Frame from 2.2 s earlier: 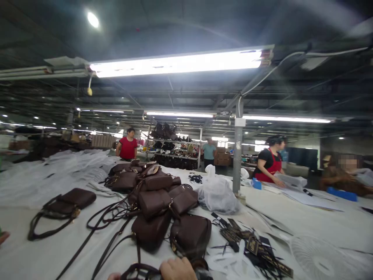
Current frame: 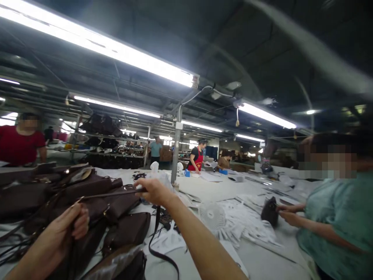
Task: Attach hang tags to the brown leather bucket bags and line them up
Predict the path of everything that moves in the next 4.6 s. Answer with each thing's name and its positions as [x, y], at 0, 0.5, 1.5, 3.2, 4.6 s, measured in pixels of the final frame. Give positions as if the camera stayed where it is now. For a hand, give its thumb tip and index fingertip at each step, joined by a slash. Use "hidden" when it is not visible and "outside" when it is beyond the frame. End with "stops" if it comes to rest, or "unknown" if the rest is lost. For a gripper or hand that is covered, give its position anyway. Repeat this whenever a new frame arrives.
brown leather bag with black hang tag: [114, 266] outside [96, 260] outside outside
left hand: [95, 205]/[93, 217] [34, 215]/[48, 217] [103, 235]/[103, 233] [92, 226]/[92, 239] [102, 258]/[95, 265]
right hand: [138, 195]/[133, 188] [135, 238]/[130, 243] [103, 220]/[101, 217] [66, 244]/[66, 234] [131, 217]/[127, 219]

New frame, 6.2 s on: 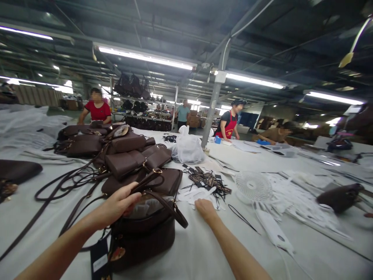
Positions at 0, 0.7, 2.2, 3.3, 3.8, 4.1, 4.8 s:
brown leather bag with black hang tag: [143, 232] [144, 225] hidden [128, 244] [132, 249] [133, 255] [136, 250]
white tissue paper strip: hidden hidden hidden [136, 205] [147, 188] [145, 196] [150, 193]
left hand: [146, 194]/[143, 193] [143, 191]/[144, 183] unknown

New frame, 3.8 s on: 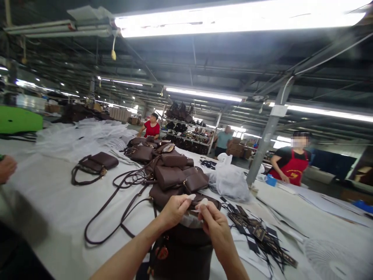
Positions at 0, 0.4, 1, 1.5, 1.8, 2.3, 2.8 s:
white tissue paper strip: [198, 202] [196, 209] [200, 208] [195, 211] [196, 201] [198, 192] [199, 197]
left hand: [193, 199]/[193, 210] [194, 205]/[195, 216] [197, 210]/[196, 220] [194, 208]/[191, 217] [193, 207]/[192, 216] [203, 199]/[199, 213] [203, 210]/[194, 223]
right hand: [200, 205]/[196, 211] [196, 206]/[196, 218] [200, 200]/[201, 198] [198, 203]/[195, 208] [200, 187]/[198, 190] [197, 175]/[194, 178] [198, 179]/[194, 182]

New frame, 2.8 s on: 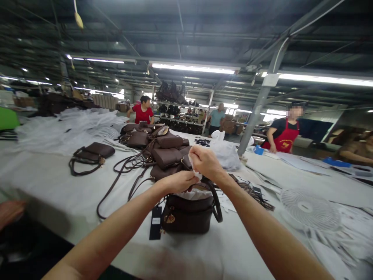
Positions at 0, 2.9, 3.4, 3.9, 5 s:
left hand: [200, 179]/[192, 190] [196, 226]/[192, 229] [191, 223]/[188, 227] [187, 216]/[187, 216] [178, 185]/[184, 186]

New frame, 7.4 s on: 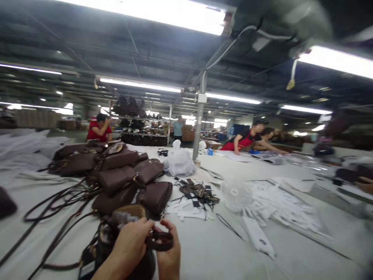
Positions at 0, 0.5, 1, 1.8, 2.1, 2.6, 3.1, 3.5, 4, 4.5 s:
brown leather bag with black hang tag: [125, 245] [125, 219] [122, 233] [139, 255] [135, 255] [140, 254] [161, 241] [159, 247] [162, 250] [166, 245]
right hand: [155, 236]/[161, 223] [152, 222]/[164, 209] [145, 240]/[148, 237] [163, 244]/[161, 232] [140, 235]/[140, 212] [146, 233]/[149, 226] [166, 217]/[169, 212] [174, 217]/[173, 218] [165, 229]/[167, 227] [167, 242]/[168, 236]

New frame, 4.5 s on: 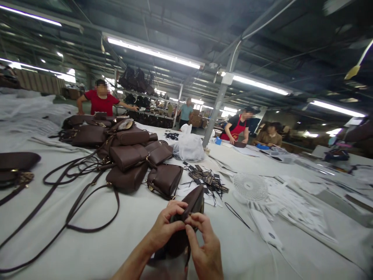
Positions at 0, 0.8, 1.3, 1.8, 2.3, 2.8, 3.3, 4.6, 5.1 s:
brown leather bag with black hang tag: [182, 227] hidden hidden [178, 227] [179, 231] [234, 150] [219, 159] stops
brown leather bag: [166, 180] [166, 180] [166, 180] [166, 180] [166, 180] [166, 180] [163, 182] [152, 223] hidden

